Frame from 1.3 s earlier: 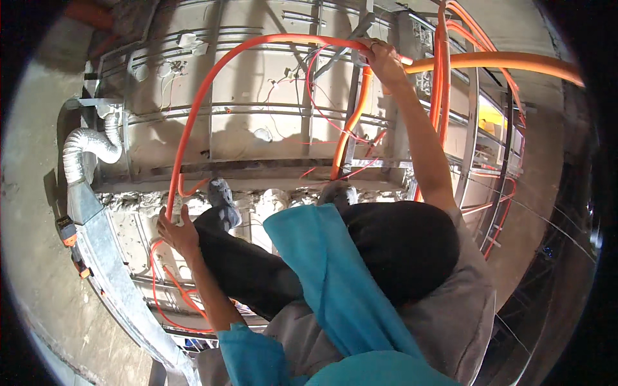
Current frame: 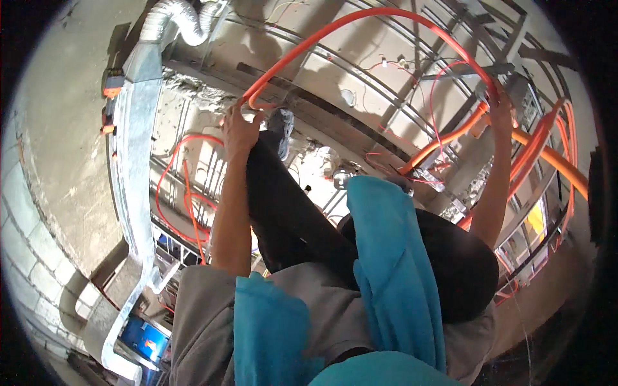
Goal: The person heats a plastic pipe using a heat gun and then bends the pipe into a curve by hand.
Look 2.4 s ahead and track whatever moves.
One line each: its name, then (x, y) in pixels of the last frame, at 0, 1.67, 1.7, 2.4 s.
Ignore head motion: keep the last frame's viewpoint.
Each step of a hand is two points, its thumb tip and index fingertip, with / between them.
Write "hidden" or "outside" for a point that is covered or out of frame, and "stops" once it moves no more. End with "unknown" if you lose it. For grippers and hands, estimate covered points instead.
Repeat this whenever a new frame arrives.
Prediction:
curved orange plastic pipe: (365, 14) (143, 174) (130, 182) (99, 175)
left hand: (262, 114)/(242, 99) (143, 224)/(136, 208) (133, 233)/(125, 218) (170, 295)/(172, 294)
right hand: (492, 89)/(493, 78) outside (175, 8)/(150, 12) (125, 2)/outside

